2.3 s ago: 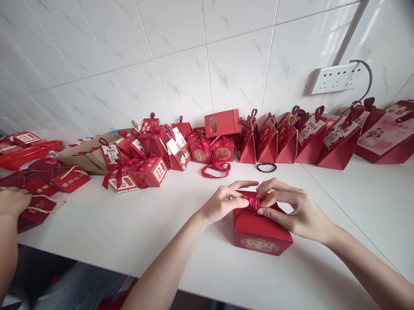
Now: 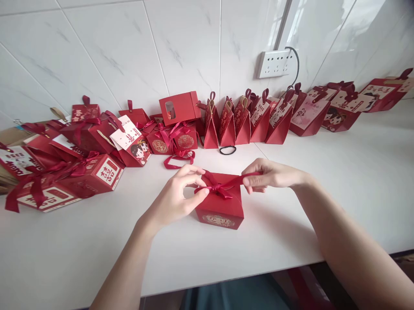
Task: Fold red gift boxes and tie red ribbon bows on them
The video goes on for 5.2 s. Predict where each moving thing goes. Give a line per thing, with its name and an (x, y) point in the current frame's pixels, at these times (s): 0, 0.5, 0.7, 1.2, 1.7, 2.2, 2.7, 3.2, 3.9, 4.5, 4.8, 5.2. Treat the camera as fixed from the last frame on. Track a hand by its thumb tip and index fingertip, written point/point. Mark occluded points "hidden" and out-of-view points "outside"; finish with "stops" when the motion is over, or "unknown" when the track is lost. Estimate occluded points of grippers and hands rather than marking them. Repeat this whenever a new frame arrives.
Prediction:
red gift box with gold emblem: (220, 202) (220, 203) (220, 203) (219, 207) (216, 225) (209, 272) (210, 272) (211, 270) (220, 272) (219, 272) (220, 273) (224, 270)
red satin ribbon: (217, 188) (217, 188) (218, 189) (216, 190) (213, 215) (210, 262) (211, 260) (208, 261) (214, 258) (215, 265) (221, 264) (225, 251)
left hand: (207, 189)/(206, 196) (210, 191)/(203, 196) (213, 192)/(204, 195) (209, 186)/(202, 197) (199, 220)/(185, 247) (188, 278)/outside (195, 268)/outside (193, 260)/outside (194, 254)/(166, 287) (182, 266)/(182, 263) (206, 259)/(215, 264) (208, 257)/(218, 249)
right hand: (239, 185)/(253, 194) (226, 163)/(238, 173) (239, 151)/(243, 155) (229, 202)/(225, 194) (239, 219)/(234, 220) (231, 275)/(238, 272) (225, 262)/(254, 293) (221, 262)/(243, 282) (240, 256)/(260, 258) (255, 269)/(267, 264) (246, 273)/(254, 278) (229, 214)/(238, 236)

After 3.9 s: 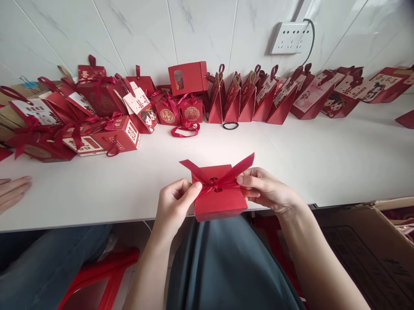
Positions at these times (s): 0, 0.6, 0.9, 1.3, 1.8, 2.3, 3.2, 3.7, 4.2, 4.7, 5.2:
red satin ribbon: (214, 185) (215, 187) (220, 185) (223, 181) (223, 182) (221, 184) (217, 190) (215, 187) (228, 180) (224, 181) (225, 183)
left hand: (199, 183)/(178, 201) (192, 186)/(192, 183) (209, 184)/(215, 187) (210, 184)/(218, 178) (211, 186)/(223, 179) (213, 187)/(220, 170) (193, 187)/(183, 207) (184, 186)/(184, 189) (213, 181)/(216, 186) stops
right hand: (234, 180)/(247, 188) (243, 191)/(252, 189) (237, 185)/(242, 192) (228, 159)/(233, 174) (224, 158)/(229, 170) (231, 183)/(252, 204) (240, 178)/(253, 198) (250, 176)/(246, 183) (232, 167)/(226, 166) (248, 176)/(236, 172) (228, 180)/(230, 179)

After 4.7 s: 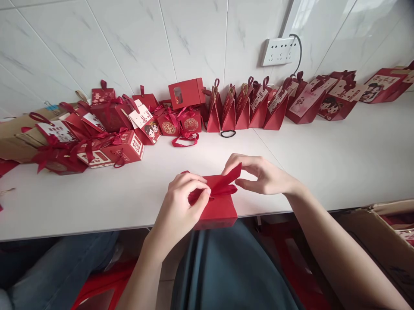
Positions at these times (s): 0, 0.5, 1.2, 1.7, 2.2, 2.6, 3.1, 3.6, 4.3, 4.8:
red gift box with gold emblem: (214, 202) (215, 203) (214, 203) (216, 201) (219, 201) (220, 206) (224, 206) (234, 179) (235, 184) (235, 183)
red satin ribbon: (217, 189) (217, 190) (218, 188) (219, 187) (222, 189) (217, 191) (224, 198) (239, 170) (232, 177) (234, 177)
left hand: (206, 189)/(208, 195) (207, 188)/(209, 192) (208, 188)/(209, 194) (207, 185)/(211, 182) (208, 185)/(214, 175) (208, 188)/(205, 184) (203, 207)/(202, 189) (219, 164)/(219, 145) (234, 210)/(237, 218) (227, 175)/(231, 178)
right hand: (239, 183)/(226, 180) (219, 187)/(221, 187) (227, 172)/(225, 180) (217, 167)/(213, 169) (209, 174)/(207, 174) (234, 173)/(231, 175) (225, 225)/(220, 189) (248, 190)/(252, 170) (254, 207)/(248, 191) (236, 211)/(225, 202)

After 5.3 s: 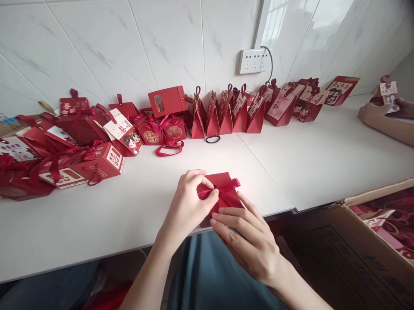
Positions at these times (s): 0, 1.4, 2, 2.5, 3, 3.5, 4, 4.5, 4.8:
red gift box with gold emblem: (219, 196) (216, 204) (219, 202) (220, 203) (215, 205) (210, 201) (212, 205) stops
red satin ribbon: (218, 192) (215, 196) (218, 196) (217, 196) (215, 197) (210, 197) stops
left hand: (214, 189)/(212, 191) (208, 187)/(211, 189) (215, 194)/(214, 197) (217, 194)/(214, 195) (191, 191)/(182, 216) (197, 196)/(190, 209) (199, 196)/(190, 186) (201, 214)/(186, 215) (218, 234)/(203, 264)
right hand: (222, 229)/(211, 225) (221, 237)/(212, 234) (214, 242)/(206, 241) (229, 267)/(217, 241) (219, 178)/(222, 181) (208, 239)/(202, 226) (211, 255)/(204, 243) (249, 213)/(238, 217) (218, 197)/(211, 199)

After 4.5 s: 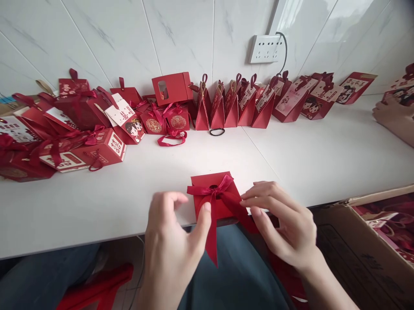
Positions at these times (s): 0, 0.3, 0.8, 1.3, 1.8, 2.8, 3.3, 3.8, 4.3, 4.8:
red gift box with gold emblem: (217, 198) (217, 199) (216, 199) (214, 197) (214, 197) (216, 194) (215, 195) (216, 196) (210, 192) (204, 191)
red satin ribbon: (214, 192) (213, 191) (210, 192) (208, 190) (209, 192) (214, 186) (216, 187) (216, 187) (207, 182) (204, 181)
left hand: (205, 205)/(189, 205) (221, 225)/(205, 253) (213, 212)/(201, 224) (207, 216)/(201, 208) (198, 223)/(195, 235) (197, 177)/(184, 198) (194, 183)/(191, 200) (200, 184)/(200, 179) (187, 161)/(185, 169) (161, 171)/(161, 164)
right hand: (255, 206)/(243, 210) (223, 188)/(215, 190) (217, 188)/(207, 194) (216, 186)/(206, 191) (214, 187)/(206, 193) (222, 175)/(234, 185) (228, 175)/(236, 189) (240, 211)/(258, 228) (274, 201)/(286, 226) (293, 172)/(283, 172)

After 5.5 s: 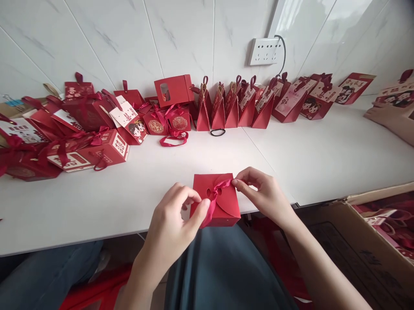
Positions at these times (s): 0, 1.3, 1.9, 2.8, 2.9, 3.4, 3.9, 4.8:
red gift box with gold emblem: (216, 199) (226, 189) (225, 194) (220, 197) (221, 197) (221, 197) (226, 199) (223, 198)
red satin ribbon: (214, 191) (229, 182) (223, 185) (218, 191) (218, 190) (219, 192) (224, 192) (215, 190)
left hand: (202, 199)/(199, 206) (268, 258)/(269, 241) (214, 177)/(214, 174) (202, 192)/(184, 203) (202, 192)/(184, 203) (202, 193)/(185, 204) (200, 189)/(190, 209) (199, 196)/(205, 194)
right hand: (231, 179)/(235, 185) (219, 152)/(215, 149) (237, 199)/(246, 209) (240, 188)/(249, 199) (241, 186)/(251, 196) (243, 185)/(259, 195) (248, 183)/(249, 199) (226, 181)/(218, 184)

